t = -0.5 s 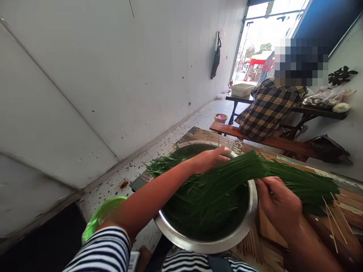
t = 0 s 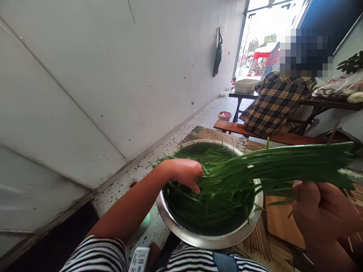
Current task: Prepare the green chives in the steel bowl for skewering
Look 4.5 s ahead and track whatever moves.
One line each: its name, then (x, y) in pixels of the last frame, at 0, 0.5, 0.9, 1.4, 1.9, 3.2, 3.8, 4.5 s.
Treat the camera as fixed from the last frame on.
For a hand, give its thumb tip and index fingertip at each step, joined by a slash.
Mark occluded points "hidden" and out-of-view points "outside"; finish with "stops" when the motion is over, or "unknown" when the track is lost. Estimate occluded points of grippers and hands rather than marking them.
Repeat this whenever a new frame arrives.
bunch of green chives on a bamboo skewer: (254, 189) (278, 219) (225, 183) (222, 181) stops
left hand: (204, 171)/(197, 172) (208, 158)/(211, 158) (213, 156)/(214, 155) (212, 155)/(212, 154) (210, 152)/(211, 149) (209, 144)/(208, 145) (213, 156)/(214, 156) (213, 155)/(218, 153)

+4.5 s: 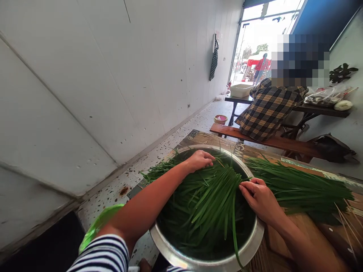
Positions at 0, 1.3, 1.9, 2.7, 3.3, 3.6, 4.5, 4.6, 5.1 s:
left hand: (211, 162)/(216, 161) (211, 163)/(216, 161) (207, 165)/(205, 163) (214, 161)/(217, 156) (211, 164)/(211, 161) (211, 165)/(213, 165) (214, 160)/(215, 161) stops

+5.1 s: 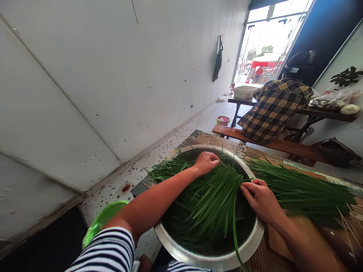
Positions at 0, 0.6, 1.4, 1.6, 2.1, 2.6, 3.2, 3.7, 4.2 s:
left hand: (219, 162)/(219, 162) (214, 161)/(210, 161) (213, 158)/(213, 159) (217, 160)/(217, 161) (207, 151)/(207, 150) (215, 171)/(211, 164) (210, 158)/(207, 159) (211, 160)/(211, 160) (212, 162)/(212, 163)

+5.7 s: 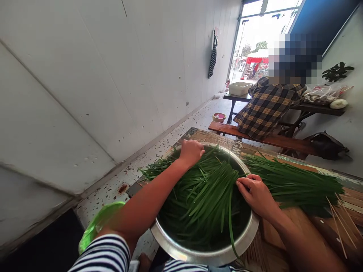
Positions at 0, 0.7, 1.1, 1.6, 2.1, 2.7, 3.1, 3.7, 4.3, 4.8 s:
left hand: (206, 153)/(203, 153) (214, 158)/(214, 160) (214, 158)/(214, 160) (213, 157)/(214, 161) (214, 157)/(215, 159) (216, 163)/(221, 164) (213, 163)/(209, 162) (212, 162)/(212, 162) (212, 157)/(212, 157) (212, 160)/(216, 158)

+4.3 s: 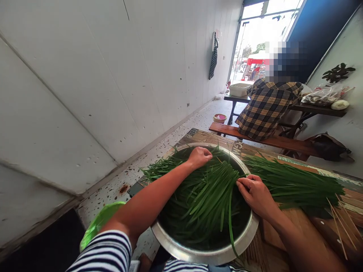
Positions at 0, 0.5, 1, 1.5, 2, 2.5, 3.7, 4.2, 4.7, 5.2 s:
left hand: (212, 157)/(212, 158) (212, 160)/(216, 158) (215, 159)/(216, 158) (213, 159)/(214, 158) (215, 164)/(220, 164) (207, 158)/(207, 158) (207, 159)/(209, 158) (208, 158)/(209, 158) (212, 155)/(213, 155) (212, 158)/(212, 157)

